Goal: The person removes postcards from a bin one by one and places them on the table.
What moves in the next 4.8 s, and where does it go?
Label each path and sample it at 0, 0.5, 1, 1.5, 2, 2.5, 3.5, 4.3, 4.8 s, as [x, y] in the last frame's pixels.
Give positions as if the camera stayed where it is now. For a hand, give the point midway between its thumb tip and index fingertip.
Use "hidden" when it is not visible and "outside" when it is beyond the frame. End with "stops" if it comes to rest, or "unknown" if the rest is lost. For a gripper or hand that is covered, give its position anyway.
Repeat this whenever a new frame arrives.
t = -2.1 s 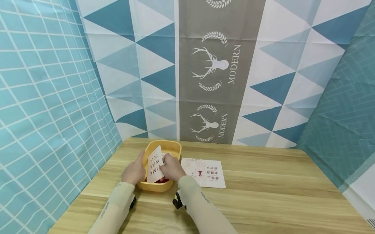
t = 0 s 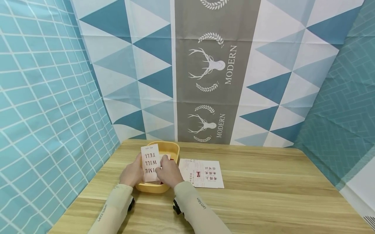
white postcard reading TIME WILL TELL: [151, 163] [158, 155] [176, 141] [205, 133] [223, 138] [229, 141] [224, 169] [219, 173] [219, 174]
right hand: [156, 168] [162, 162] [181, 147] [211, 132] [231, 130] [239, 139] [230, 166] [224, 171] [224, 172]

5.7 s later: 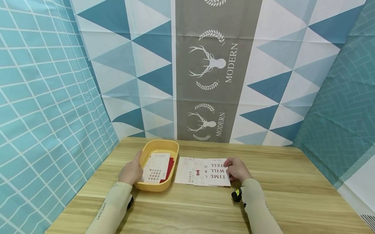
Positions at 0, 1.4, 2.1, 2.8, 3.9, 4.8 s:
right hand: [224, 171] [222, 172] [222, 172] [222, 172] [225, 168] [183, 159]

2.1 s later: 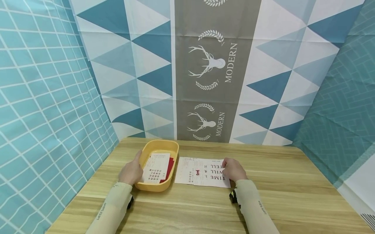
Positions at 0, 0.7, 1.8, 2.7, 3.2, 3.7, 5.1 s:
right hand: [222, 172] [222, 172] [225, 168] [183, 159] [149, 176] [149, 171] [145, 174]

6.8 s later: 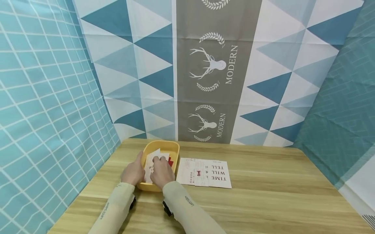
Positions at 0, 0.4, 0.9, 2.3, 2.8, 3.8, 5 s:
white postcard with rows of red Chinese text: [152, 163] [152, 159] [153, 159] [156, 158] [164, 153] [219, 143] [226, 167]
right hand: [150, 168] [151, 161] [153, 158] [160, 163] [169, 156] [225, 144] [233, 169]

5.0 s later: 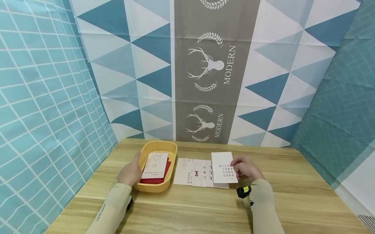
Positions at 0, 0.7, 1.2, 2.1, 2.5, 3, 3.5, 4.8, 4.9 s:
right hand: [231, 169] [230, 174] [230, 171] [229, 172] [229, 173] [228, 173] [229, 172] [219, 157] [216, 156]

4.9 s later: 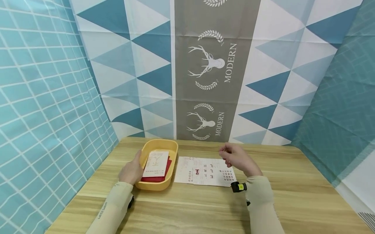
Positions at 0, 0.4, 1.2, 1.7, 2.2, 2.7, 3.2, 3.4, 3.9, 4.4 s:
right hand: [216, 155] [181, 166] [150, 172] [151, 173] [149, 178] [149, 177] [148, 177] [147, 173] [150, 167] [153, 164]

